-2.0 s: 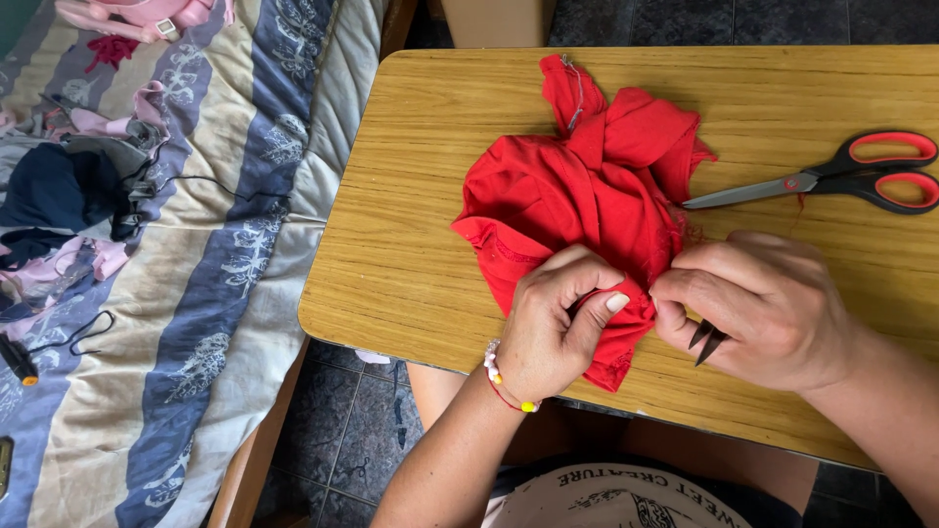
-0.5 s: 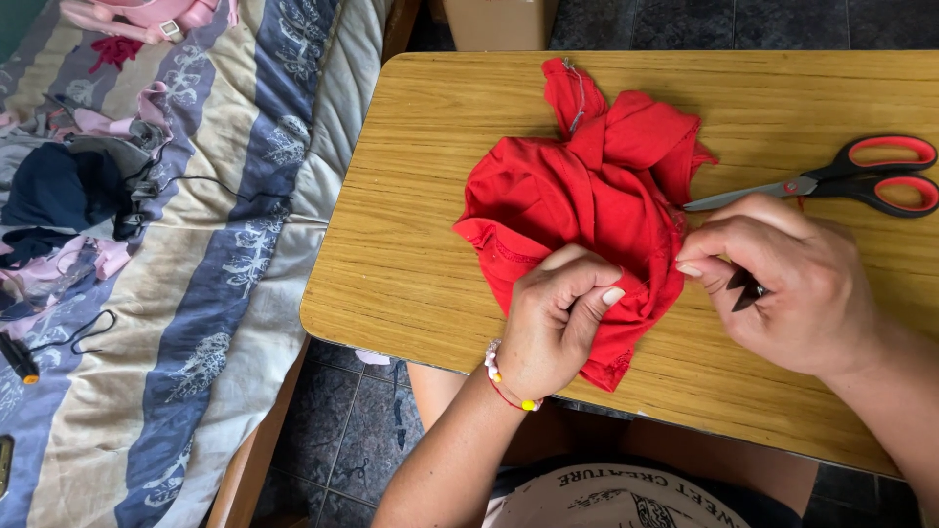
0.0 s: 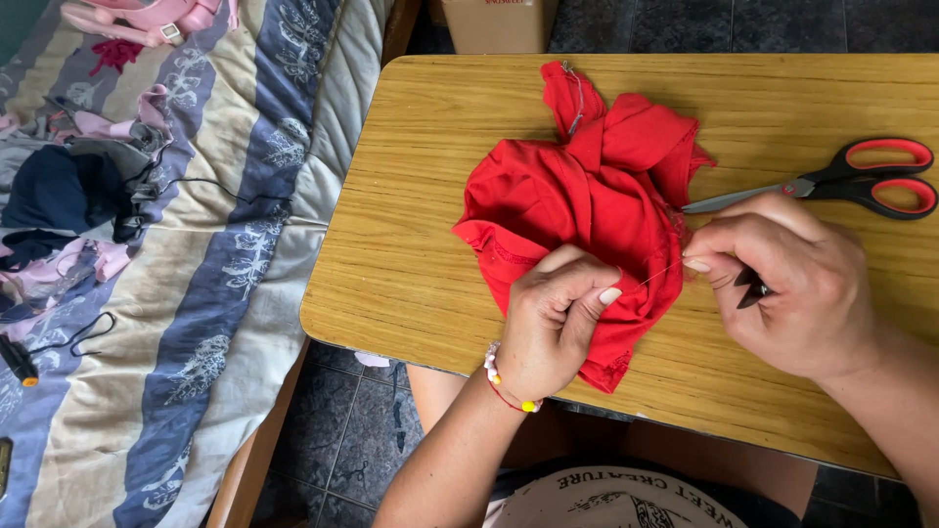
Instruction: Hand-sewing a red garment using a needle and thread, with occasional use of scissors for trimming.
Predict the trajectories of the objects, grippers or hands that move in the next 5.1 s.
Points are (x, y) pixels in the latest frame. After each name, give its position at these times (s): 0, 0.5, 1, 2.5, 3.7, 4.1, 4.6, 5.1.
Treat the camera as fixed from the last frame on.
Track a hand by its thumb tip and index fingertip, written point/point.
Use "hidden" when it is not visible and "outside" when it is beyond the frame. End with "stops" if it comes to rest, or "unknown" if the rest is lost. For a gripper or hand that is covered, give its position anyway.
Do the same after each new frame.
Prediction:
small dark thread snips: (753, 286) (662, 270) (646, 272) (714, 297) (656, 277) stops
left hand: (614, 285)/(623, 288) (601, 274)/(608, 276) (605, 278)/(611, 278) (613, 284)/(626, 283) (602, 275)/(611, 275) (605, 278)/(613, 279) (608, 278)/(613, 282) (614, 285)/(621, 289)
right hand: (705, 238)/(696, 248) (658, 278)/(645, 221) (647, 282)/(633, 225) (649, 282)/(637, 260) (656, 284)/(638, 223) (649, 282)/(635, 220) (647, 285)/(635, 220) (645, 288)/(633, 228)

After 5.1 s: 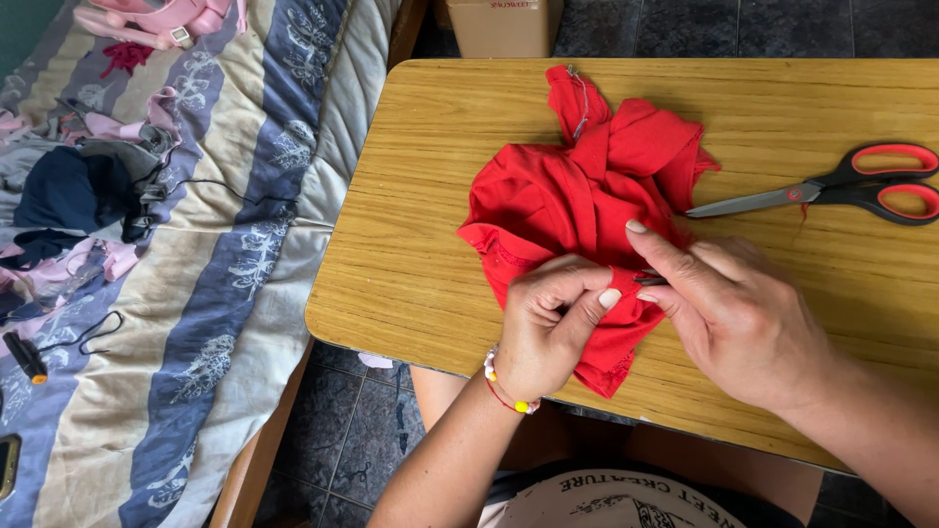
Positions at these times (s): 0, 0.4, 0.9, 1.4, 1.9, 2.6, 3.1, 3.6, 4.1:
small dark thread snips: (653, 279) (653, 281) (669, 280) (724, 299) (747, 306) (758, 298) (713, 345) (692, 350) (670, 388)
left hand: (617, 288)/(625, 292) (621, 291)/(628, 291) (618, 286)/(628, 287) (617, 285)/(630, 280) (619, 287)/(632, 284) (640, 291)/(631, 290) stops
right hand: (648, 291)/(637, 231) (650, 291)/(636, 235) (651, 289)/(643, 229) (655, 287)/(643, 259) (715, 251)/(696, 261) (714, 247)/(705, 244) (667, 292)/(666, 282) (678, 287)/(683, 305) (634, 346)/(647, 357)

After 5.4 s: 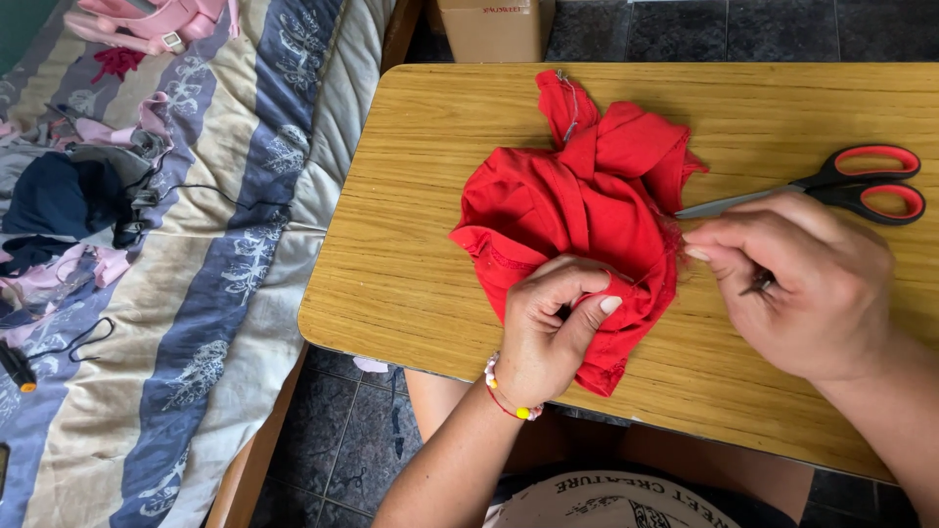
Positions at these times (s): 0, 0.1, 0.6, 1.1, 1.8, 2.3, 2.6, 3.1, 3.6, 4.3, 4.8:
small dark thread snips: (760, 283) (748, 279) (693, 351) (715, 349) (702, 336) (698, 347) (692, 352) (720, 336) (702, 334) (759, 276) (884, 232)
left hand: (620, 295)/(619, 298) (620, 295)/(618, 298) (618, 302)/(623, 294) (609, 296)/(622, 280) (610, 298)/(625, 288) (611, 305)/(629, 293) (615, 307)/(633, 293) (616, 297)/(612, 294) (624, 305)/(623, 299) (608, 291)/(622, 294) (563, 310)/(600, 311)
right hand: (702, 232)/(694, 232) (685, 237)/(685, 231) (657, 292)/(643, 290) (646, 317)/(661, 299) (640, 289)/(658, 286) (647, 300)/(658, 304) (643, 311)/(646, 309) (634, 320)/(656, 288) (678, 282)/(651, 286) (712, 224)/(708, 228) (814, 180)/(818, 180)

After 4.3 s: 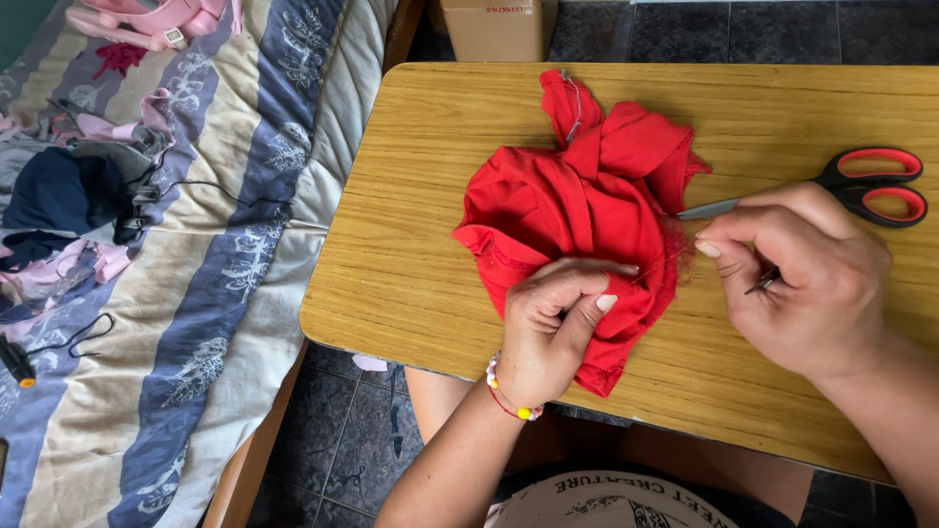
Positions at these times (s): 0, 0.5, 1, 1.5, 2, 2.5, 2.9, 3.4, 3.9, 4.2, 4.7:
small dark thread snips: (766, 279) (891, 236) (827, 231) (663, 277) (757, 243) (719, 224) (681, 236) (740, 265) (761, 250) (818, 206) (711, 317)
left hand: (615, 292)/(628, 294) (568, 310)/(606, 311) (596, 311)/(587, 333) (620, 332)/(622, 336) (579, 288)/(598, 293) (610, 311)/(623, 303) (615, 315)/(624, 311) (604, 314)/(614, 305) (602, 313)/(608, 307) (595, 304)/(605, 302) (598, 306)/(608, 300)
right hand: (719, 226)/(714, 230) (822, 183)/(826, 183) (791, 184)/(779, 172) (646, 268)/(580, 277) (669, 273)/(649, 269) (654, 250)/(652, 255) (627, 253)/(614, 236) (644, 290)/(631, 268) (694, 228)/(688, 232) (719, 213)/(720, 218) (637, 275)/(637, 275)

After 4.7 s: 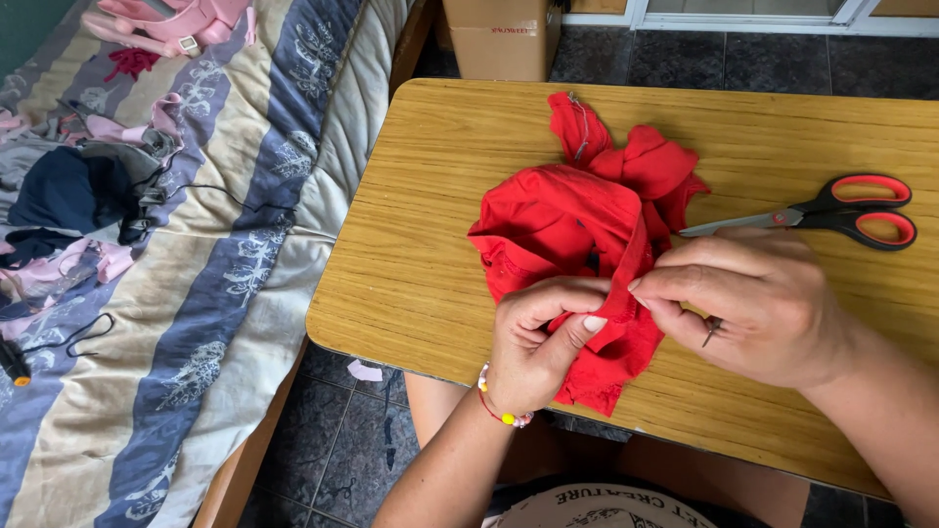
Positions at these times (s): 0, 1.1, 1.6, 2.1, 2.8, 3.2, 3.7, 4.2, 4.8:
small dark thread snips: (713, 329) (700, 334) (749, 315) (700, 342) (777, 255) (719, 335) (761, 265) (714, 288) (719, 277)
left hand: (604, 316)/(613, 310) (598, 318)/(609, 314) (596, 319)/(605, 318) (600, 322)/(609, 320) (593, 322)/(597, 320) (597, 324)/(604, 322) (594, 319)/(606, 317) (594, 308)/(607, 310) (625, 304)/(625, 296)
right hand: (642, 287)/(642, 286) (660, 283)/(662, 286) (665, 272)/(671, 264) (661, 279)/(657, 289) (702, 222)/(698, 222) (647, 284)/(645, 279) (705, 231)/(667, 228) (643, 294)/(617, 267) (636, 282)/(638, 286)

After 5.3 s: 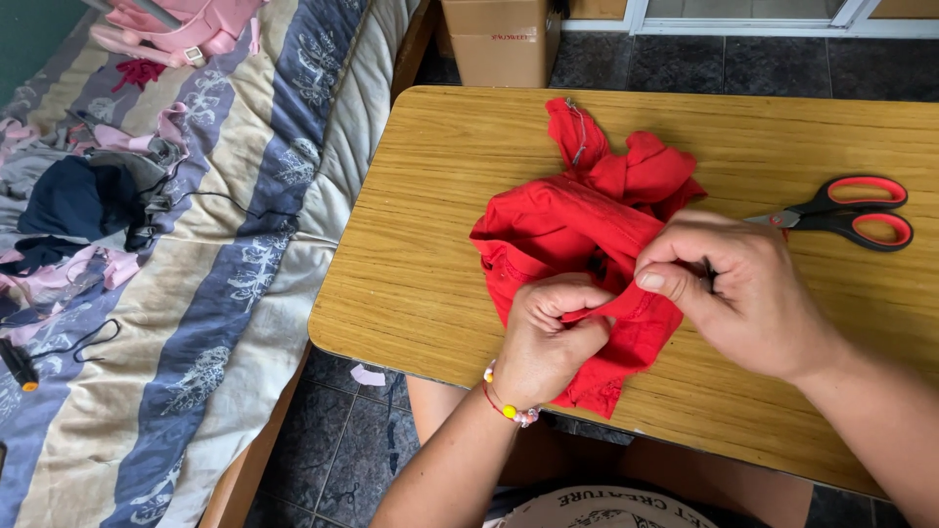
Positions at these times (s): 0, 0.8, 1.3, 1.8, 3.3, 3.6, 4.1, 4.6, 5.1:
small dark thread snips: (709, 271) (678, 273) (714, 316) (716, 330) (639, 304) (639, 302) (637, 301) (631, 306) (698, 348)
left hand: (611, 317)/(622, 322) (623, 326)/(637, 317) (615, 314)/(629, 301) (621, 319)/(632, 313) (608, 309)/(624, 307) (609, 309)/(625, 300) (611, 309)/(623, 303) stops
right hand: (640, 268)/(646, 279) (628, 278)/(619, 264) (637, 305)/(630, 285) (682, 277)/(659, 288) (634, 310)/(641, 295) (633, 307)/(641, 290) (630, 305)/(642, 288) (647, 307)/(641, 298) (650, 305)/(634, 291)

